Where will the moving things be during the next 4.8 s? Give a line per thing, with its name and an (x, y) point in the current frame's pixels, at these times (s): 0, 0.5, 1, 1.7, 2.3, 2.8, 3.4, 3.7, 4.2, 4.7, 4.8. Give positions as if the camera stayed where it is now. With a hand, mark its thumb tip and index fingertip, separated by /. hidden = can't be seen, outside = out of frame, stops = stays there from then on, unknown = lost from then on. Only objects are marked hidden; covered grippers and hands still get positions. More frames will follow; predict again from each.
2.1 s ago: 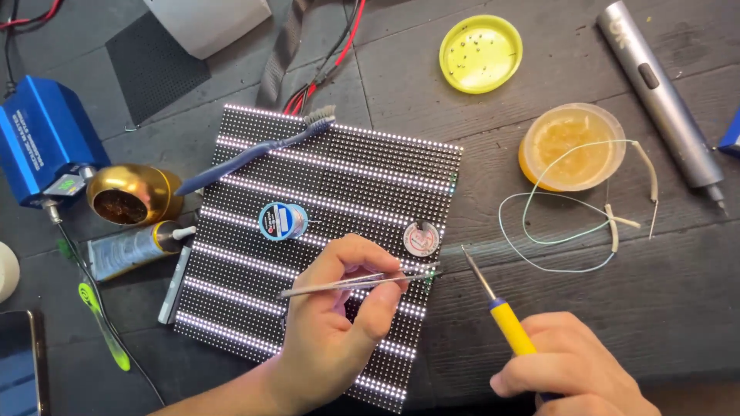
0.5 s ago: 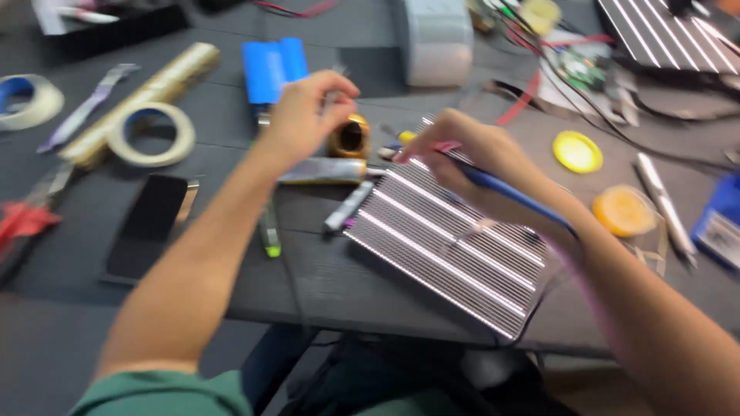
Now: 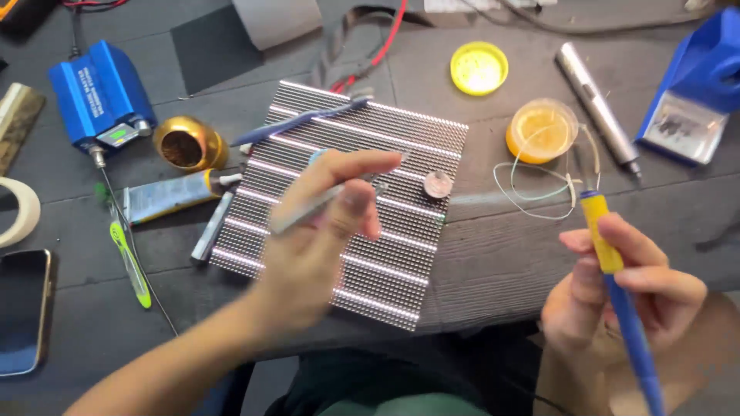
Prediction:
yellow and blue soldering iron: (606, 247) (587, 211) (553, 223) (514, 254) (514, 266) (514, 275) (509, 267) (497, 180) (458, 169) (469, 175) (468, 174)
silver tweezers: (324, 201) (417, 166) (396, 160) (391, 189) (395, 190) (396, 188) (396, 182) (394, 181) (387, 182) stops
left hand: (349, 192)/(380, 168) (434, 169)/(440, 168) (414, 169)/(424, 164) (416, 190)/(410, 177) (417, 186)/(413, 177) (420, 185)/(417, 173) (419, 182)/(414, 172) (418, 180)/(415, 175) (412, 182)/(411, 174) stops
right hand: (590, 259)/(626, 274) (600, 252)/(579, 238) (589, 251)/(552, 250) (525, 274)/(522, 250) (514, 302)/(520, 263) (531, 286)/(512, 289) (517, 282)/(498, 276) (473, 202)/(486, 188) (444, 189)/(448, 177) (449, 190)/(457, 177) (444, 195)/(457, 177)

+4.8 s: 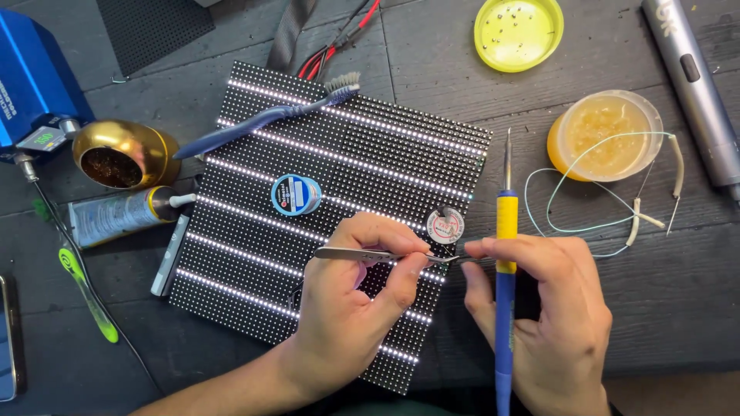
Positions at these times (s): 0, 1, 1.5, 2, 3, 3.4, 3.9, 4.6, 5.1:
yellow and blue soldering iron: (506, 239) (493, 241) (494, 242) (526, 255) (570, 342) (542, 334) (506, 342) stops
silver tweezers: (382, 255) (380, 253) (379, 255) (380, 248) (427, 265) (448, 308) (457, 317) (478, 321) (474, 321)
left hand: (416, 259)/(411, 247) (416, 256)/(411, 247) (417, 255)/(412, 248) (415, 248)/(413, 235) (453, 267)/(460, 248) (473, 281)/(478, 262) (472, 267)/(487, 264) (483, 273)/(501, 274) (478, 271)/(499, 272)
right hand: (467, 261)/(489, 246) (461, 255)/(476, 255) (462, 256)/(476, 255) (493, 284)/(494, 269) (568, 371)/(554, 362) (557, 388)/(535, 350) (519, 345)/(486, 335) (517, 376)/(511, 349) (519, 378)/(511, 347)

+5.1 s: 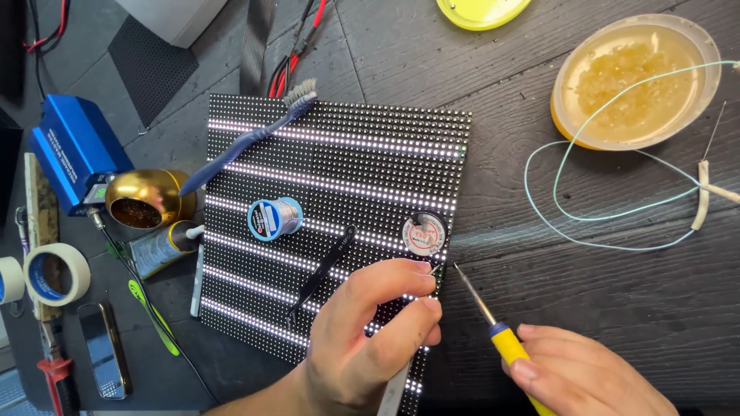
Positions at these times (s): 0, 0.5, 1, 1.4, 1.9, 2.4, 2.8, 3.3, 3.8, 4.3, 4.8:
yellow and blue soldering iron: (517, 361) (514, 360) (510, 358) (511, 356) (509, 356) (510, 356) (510, 356) (510, 357) (516, 356) (529, 362) outside
silver tweezers: (401, 370) (398, 367) (398, 365) (390, 362) (393, 365) (393, 366) (393, 365) (390, 358) (385, 354) (371, 306) (405, 339)
left hand: (421, 301)/(430, 307) (419, 300)/(427, 307) (418, 302)/(429, 303) (418, 304)/(424, 298) (420, 303)/(428, 296) (420, 298)/(427, 296) (420, 297)/(428, 297) (417, 311)/(423, 295) (417, 311)/(421, 296) (387, 342)/(394, 303) outside
right hand: (545, 406)/(526, 370) (543, 401)/(524, 364) (539, 404)/(519, 365) (542, 404)/(518, 363) (537, 399)/(517, 363) (537, 396)/(518, 363) (536, 393)/(518, 361) (538, 399)/(517, 365) (544, 401)/(516, 360) (545, 410)/(527, 352) outside

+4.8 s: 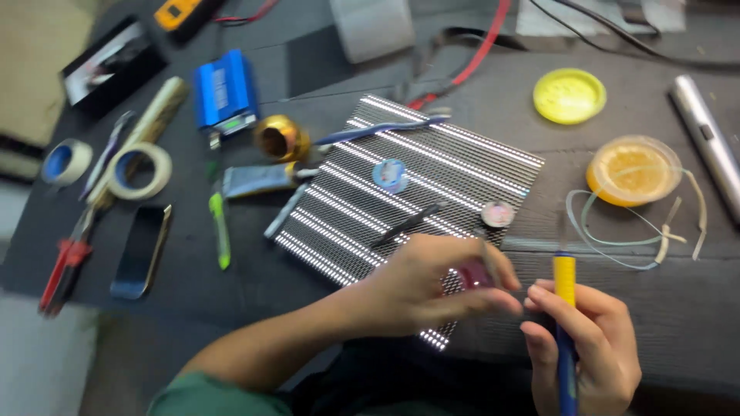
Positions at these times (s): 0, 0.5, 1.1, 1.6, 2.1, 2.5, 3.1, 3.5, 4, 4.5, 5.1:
yellow and blue soldering iron: (564, 296) (531, 376) outside outside outside (685, 359) (598, 271) stops
silver tweezers: (487, 257) (473, 300) (367, 153) (367, 177) stops
black tweezers: (409, 223) (409, 223) (409, 223) (409, 223) (421, 217) (443, 196) (446, 212) (445, 212) (445, 246) stops
left hand: (507, 307)/(507, 288) (472, 400)/(476, 378) (379, 200)/(357, 198) (360, 181)/(353, 181) (405, 268)/(403, 250) (439, 249)/(451, 214) (499, 204)/(487, 203) (499, 200)/(493, 199) (495, 221)/(493, 218) stops
right hand: (536, 322)/(540, 292) (498, 395)/(493, 383) outside outside outside (660, 369)/(680, 341) (595, 286)/(588, 271) (587, 281)/(583, 266) (592, 280)/(588, 265) stops

